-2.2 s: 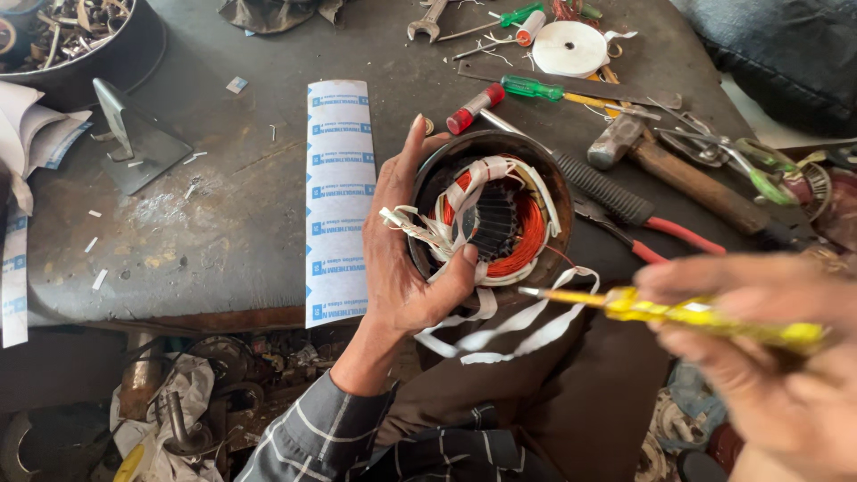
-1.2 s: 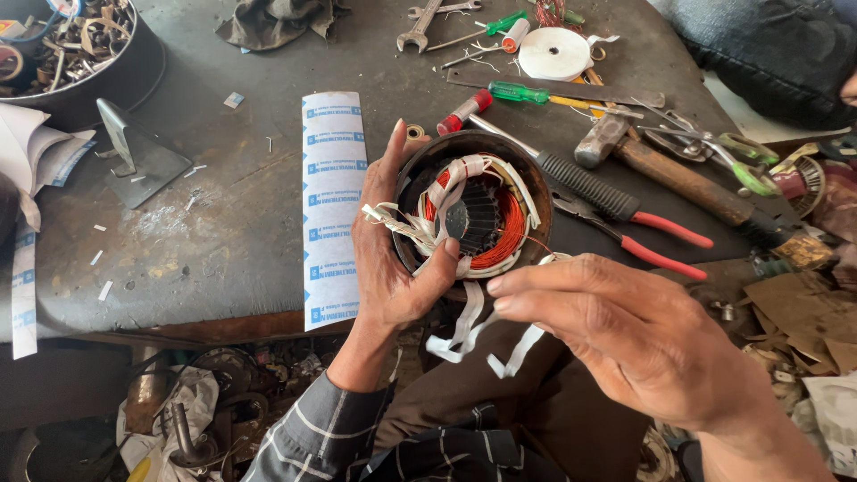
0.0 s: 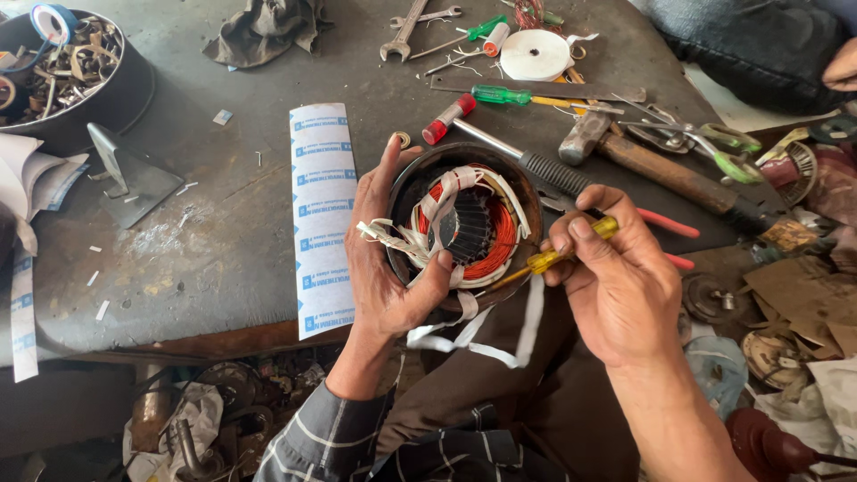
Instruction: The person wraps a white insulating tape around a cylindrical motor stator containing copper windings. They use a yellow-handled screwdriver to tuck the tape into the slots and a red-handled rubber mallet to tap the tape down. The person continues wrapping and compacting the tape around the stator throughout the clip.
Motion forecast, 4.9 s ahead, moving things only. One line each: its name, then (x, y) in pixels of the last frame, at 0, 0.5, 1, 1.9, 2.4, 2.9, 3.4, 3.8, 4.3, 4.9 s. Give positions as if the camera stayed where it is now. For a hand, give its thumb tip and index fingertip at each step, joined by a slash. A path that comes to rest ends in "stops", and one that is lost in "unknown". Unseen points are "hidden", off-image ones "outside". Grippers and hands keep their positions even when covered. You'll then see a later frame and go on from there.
motor stator with copper windings: (465, 228) (474, 227) (452, 223) (415, 168) (432, 186) stops
yellow-handled screwdriver: (552, 257) (554, 263) (492, 236) (439, 140) (461, 144) (487, 152) (506, 169) (509, 181) (553, 245) (541, 247)
strip of white insulating tape: (509, 353) (509, 353) (509, 353) (509, 353) (447, 305) (452, 300) (456, 307) (446, 305) (454, 304) (467, 331)
left hand: (448, 250)/(395, 145) (460, 256)/(405, 148) (442, 235)/(389, 128) (440, 225)/(402, 172) (444, 194)/(431, 95) (443, 179)/(380, 73) (432, 226)/(423, 111) (431, 205)/(418, 103) stops
right hand: (587, 222)/(580, 205) (588, 215)/(590, 200) (483, 158)/(469, 144) (414, 58)/(400, 58) (447, 62)/(429, 56) (484, 70)/(470, 71) (516, 116)/(506, 110) (532, 136)/(521, 133) (499, 169)/(484, 161) (439, 231)/(451, 210)

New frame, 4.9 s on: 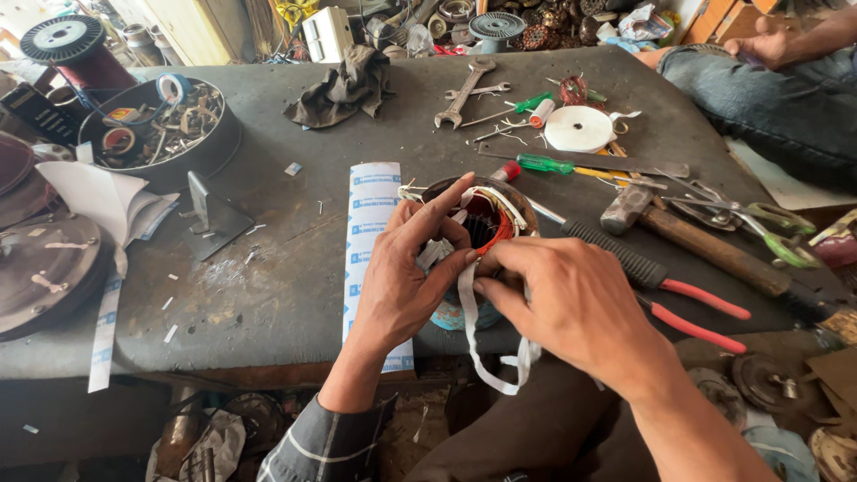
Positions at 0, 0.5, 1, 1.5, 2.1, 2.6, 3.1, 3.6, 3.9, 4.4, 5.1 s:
motor stator with copper windings: (477, 248) (473, 257) (481, 257) (477, 264) (472, 259) (448, 277) (458, 270) (469, 264) (464, 262) (459, 271) (466, 266)
yellow-handled screwdriver: (575, 310) (566, 311) (515, 368) (522, 363) (532, 356) (548, 312) (634, 175) (718, 167) (586, 195) hidden hidden
strip of white insulating tape: (503, 383) (497, 373) (484, 337) (478, 368) (467, 362) (506, 346) (553, 240) (541, 243) (522, 285) (498, 330) (527, 310)
left hand: (472, 262)/(469, 176) (474, 263)/(465, 173) (472, 261)/(466, 170) (476, 263)/(475, 169) (468, 263)/(465, 173) (465, 273)/(448, 173) (466, 250)/(470, 175) (476, 221)/(493, 170) (475, 221)/(491, 173) (462, 209)/(477, 172) (461, 210)/(471, 166)
right hand: (481, 288)/(492, 269) (492, 268)/(488, 265) (466, 359)/(461, 329) (458, 328)/(484, 304) (458, 315)/(472, 305) (443, 258)/(435, 257) (586, 234)/(573, 196) (627, 125)/(626, 96) (560, 166)/(560, 136) (468, 265)/(474, 240) (562, 254)/(543, 253)

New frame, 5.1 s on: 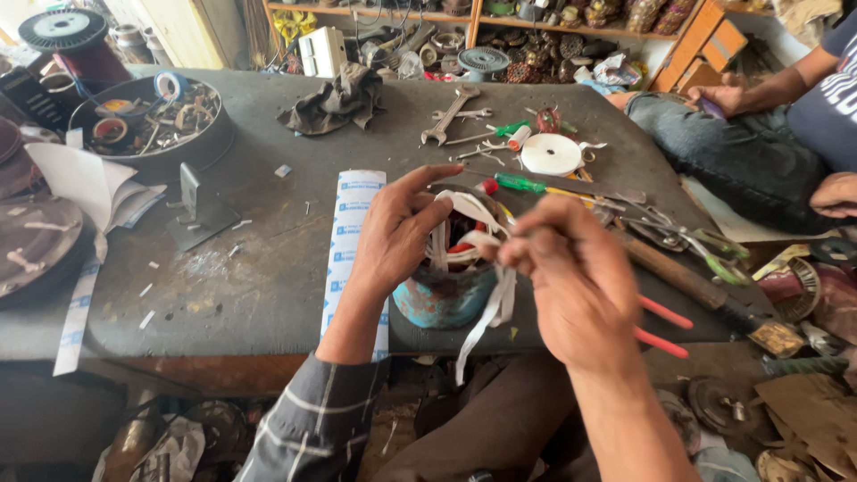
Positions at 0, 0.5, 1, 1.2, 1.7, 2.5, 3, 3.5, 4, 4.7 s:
motor stator with copper windings: (449, 258) (448, 257) (453, 255) (449, 255) (442, 265) (436, 273) (433, 280) (436, 281) (439, 250) (448, 246)
strip of white insulating tape: (501, 292) (516, 270) (678, 313) (707, 341) (521, 376) stops
left hand: (447, 207)/(458, 170) (451, 206)/(460, 168) (451, 204)/(450, 148) (452, 207)/(454, 149) (475, 211)/(488, 168) (482, 210)/(502, 160) (482, 213)/(500, 162) (482, 205)/(489, 155) (471, 284)/(437, 188) (474, 283)/(452, 194)
right hand: (533, 245)/(517, 243) (598, 234)/(585, 229) (608, 352)/(593, 335) (683, 374)/(672, 336) (515, 283)/(518, 244) (458, 252)/(491, 224) (459, 263)/(513, 178) (461, 252)/(501, 145) (456, 236)/(471, 156) (454, 221)/(458, 194)

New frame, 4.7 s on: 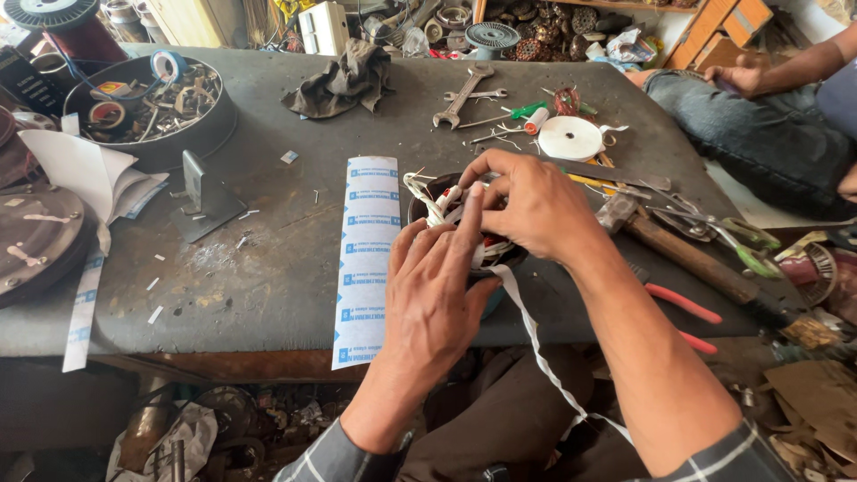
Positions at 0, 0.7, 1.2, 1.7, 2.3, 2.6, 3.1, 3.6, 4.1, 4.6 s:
motor stator with copper windings: (469, 245) (478, 237) (482, 236) (478, 229) (480, 244) (471, 255) (473, 249) (470, 255) (475, 245) (464, 239)
strip of white insulating tape: (549, 375) (544, 359) (627, 313) (493, 363) (497, 373) (501, 385) (511, 408) (533, 441) (554, 390) (546, 349)
left hand: (495, 283)/(474, 190) (493, 273)/(474, 176) (492, 288)/(480, 183) (497, 277)/(474, 182) (494, 286)/(490, 178) (477, 294)/(487, 181) (486, 291)/(483, 188) (493, 292)/(462, 185) (504, 294)/(484, 186) (491, 295)/(452, 191)
right hand: (472, 215)/(476, 187) (529, 302)/(517, 302) (695, 325)/(642, 322) (549, 304)/(535, 290) (518, 297)/(515, 287) (501, 307)/(509, 299) (514, 292)/(495, 294) (527, 270)/(513, 291) (553, 274)/(543, 300) (551, 242)/(528, 241)

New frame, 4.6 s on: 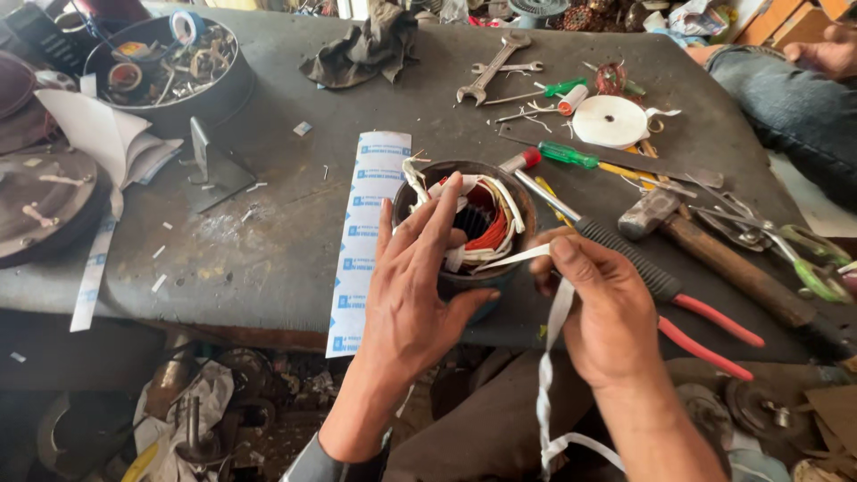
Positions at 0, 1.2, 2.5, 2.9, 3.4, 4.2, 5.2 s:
motor stator with copper windings: (469, 232) (463, 250) (470, 236) stops
strip of white insulating tape: (546, 368) (552, 373) (547, 384) (554, 403) (493, 424) (483, 396) (485, 388)
red-tipped mallet with black grip: (581, 222) (581, 222) (581, 222) (581, 222) (596, 211) (676, 260) (673, 233)
red-handled pliers: (667, 312) (667, 312) (667, 312) (667, 312) (650, 311) (637, 293) (637, 293)
left hand: (490, 299)/(450, 180) (445, 259)/(355, 168) (466, 316)/(364, 268) (514, 295)/(513, 231) (493, 307)/(502, 297) (490, 308)/(497, 298) (494, 312)/(497, 304)
right hand: (565, 245)/(539, 242) (496, 221)/(501, 187) (532, 243)/(554, 204) (566, 298)/(574, 258) (605, 243)/(606, 201) (727, 309)/(682, 259) (711, 278)/(659, 240)

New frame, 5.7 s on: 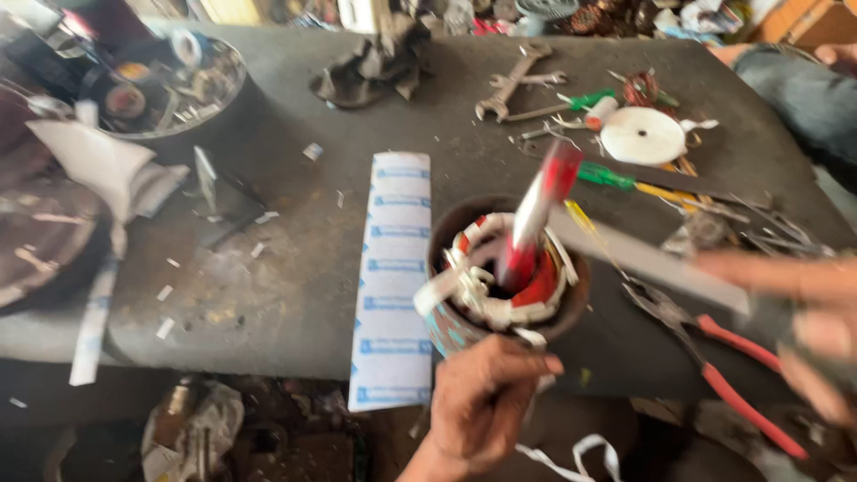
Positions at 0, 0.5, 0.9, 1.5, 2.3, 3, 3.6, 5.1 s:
red-tipped mallet with black grip: (723, 295) (699, 341) (702, 309) (699, 352) (674, 370) (682, 374) (733, 309) (708, 395)
right hand: (793, 337)/(706, 288) (772, 340)/(713, 289) (781, 375)/(720, 320) (762, 395)/(710, 323) (744, 378)/(694, 329) (738, 444)/(716, 377) (798, 346)/(733, 292) (762, 460)/(732, 405)

